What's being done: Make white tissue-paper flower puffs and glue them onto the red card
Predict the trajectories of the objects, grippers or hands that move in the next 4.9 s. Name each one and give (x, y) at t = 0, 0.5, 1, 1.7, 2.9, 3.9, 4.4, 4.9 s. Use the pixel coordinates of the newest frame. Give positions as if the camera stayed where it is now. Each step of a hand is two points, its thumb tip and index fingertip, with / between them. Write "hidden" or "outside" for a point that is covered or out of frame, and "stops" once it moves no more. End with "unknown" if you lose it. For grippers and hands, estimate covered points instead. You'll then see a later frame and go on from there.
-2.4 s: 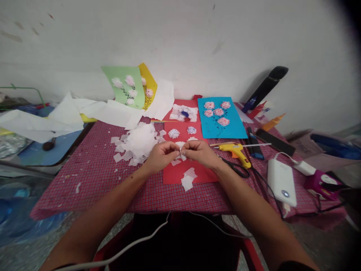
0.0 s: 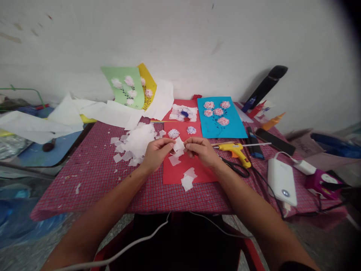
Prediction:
left hand: (174, 144)/(175, 143) (177, 148)/(178, 145) (180, 151)/(180, 148) (172, 145)/(169, 144) (169, 143)/(172, 141) (185, 184)/(196, 180) (186, 182)/(202, 177) (184, 179)/(194, 182)
right hand: (186, 146)/(185, 147) (183, 146)/(186, 151) (181, 148)/(183, 152) (191, 146)/(191, 146) (181, 152)/(182, 153) (190, 142)/(192, 148) stops

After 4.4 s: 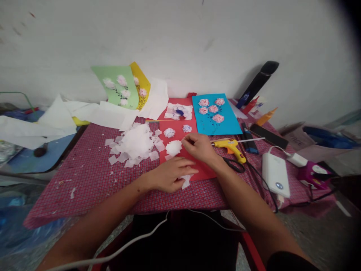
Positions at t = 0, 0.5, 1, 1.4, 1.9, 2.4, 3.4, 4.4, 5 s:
white tissue-paper square: (187, 177) (184, 177) (176, 155) (175, 158) (174, 151) (174, 149) stops
left hand: (182, 180)/(198, 175) (181, 177)/(191, 180) (174, 155)/(177, 150) (174, 154)/(176, 150) (171, 149)/(170, 144) (171, 146)/(172, 144) (176, 150)/(174, 149) (173, 147)/(171, 151) (175, 150)/(173, 152)
right hand: (184, 140)/(188, 147) (184, 140)/(188, 146) (180, 147)/(184, 153) (180, 162)/(181, 160) (182, 160)/(186, 161) (180, 157)/(183, 160) (179, 146)/(182, 150) (180, 145)/(183, 147) (179, 147)/(181, 149)

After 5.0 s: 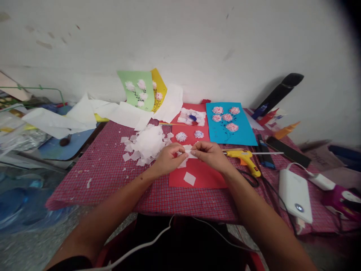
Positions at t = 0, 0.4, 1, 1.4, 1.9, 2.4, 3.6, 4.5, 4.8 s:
left hand: (187, 154)/(185, 156) (185, 153)/(183, 154) (187, 152)/(185, 153) (186, 151)/(184, 155) (187, 152)/(183, 156) (185, 152)/(184, 153) (183, 151)/(184, 151) (175, 144)/(176, 136) (174, 144)/(176, 136)
right hand: (191, 152)/(193, 153) (191, 152)/(192, 153) (191, 151)/(191, 153) (190, 152)/(194, 156) (190, 150)/(193, 157) (190, 151)/(194, 158) (192, 152)/(192, 151) (196, 145)/(200, 151) (195, 149)/(198, 151)

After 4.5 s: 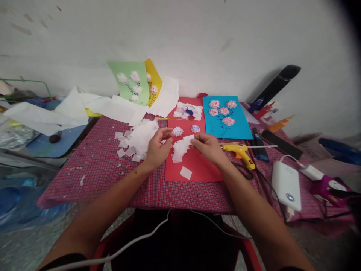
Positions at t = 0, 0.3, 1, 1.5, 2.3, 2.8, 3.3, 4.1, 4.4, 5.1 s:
white tissue-paper square: (188, 141) (185, 148) (184, 148) (184, 148) hidden hidden hidden hidden hidden hidden
white tissue-paper square: (186, 173) (186, 173) (185, 173) (184, 173) (185, 147) stops
left hand: (171, 139)/(172, 131) (170, 139)/(171, 131) (175, 143)/(179, 141) (175, 143)/(179, 141) (184, 151)/(184, 143) (184, 152)/(185, 144) (183, 153)/(185, 143) (183, 149)/(184, 145) stops
right hand: (192, 140)/(196, 146) (191, 144)/(194, 146) (191, 172)/(192, 175) (191, 171)/(192, 174) (187, 146)/(192, 148) (184, 149)/(190, 151) (184, 151)/(186, 151) (185, 144)/(188, 147) (184, 145)/(187, 146) (186, 145)/(190, 145)

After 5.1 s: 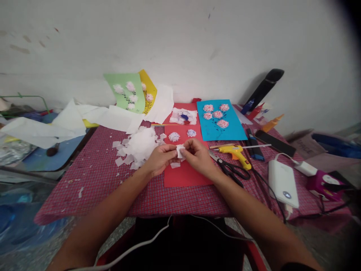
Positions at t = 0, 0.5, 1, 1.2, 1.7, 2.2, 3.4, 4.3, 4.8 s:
right hand: (183, 150)/(186, 150) (183, 151)/(183, 154) (182, 152)/(183, 154) (182, 152)/(183, 154) (183, 152)/(182, 153) (184, 153)/(181, 155) (184, 153)/(180, 154) (183, 153)/(178, 153) (185, 151)/(181, 152)

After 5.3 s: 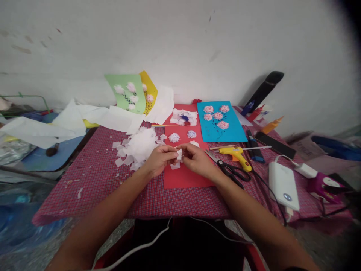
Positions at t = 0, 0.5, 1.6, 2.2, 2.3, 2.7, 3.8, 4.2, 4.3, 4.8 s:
right hand: (185, 158)/(177, 150) (181, 159)/(178, 151) (176, 161)/(178, 150) (178, 160)/(179, 152) (179, 159)/(179, 153) (179, 158)/(180, 154) (178, 160)/(177, 149) (179, 158)/(178, 153) stops

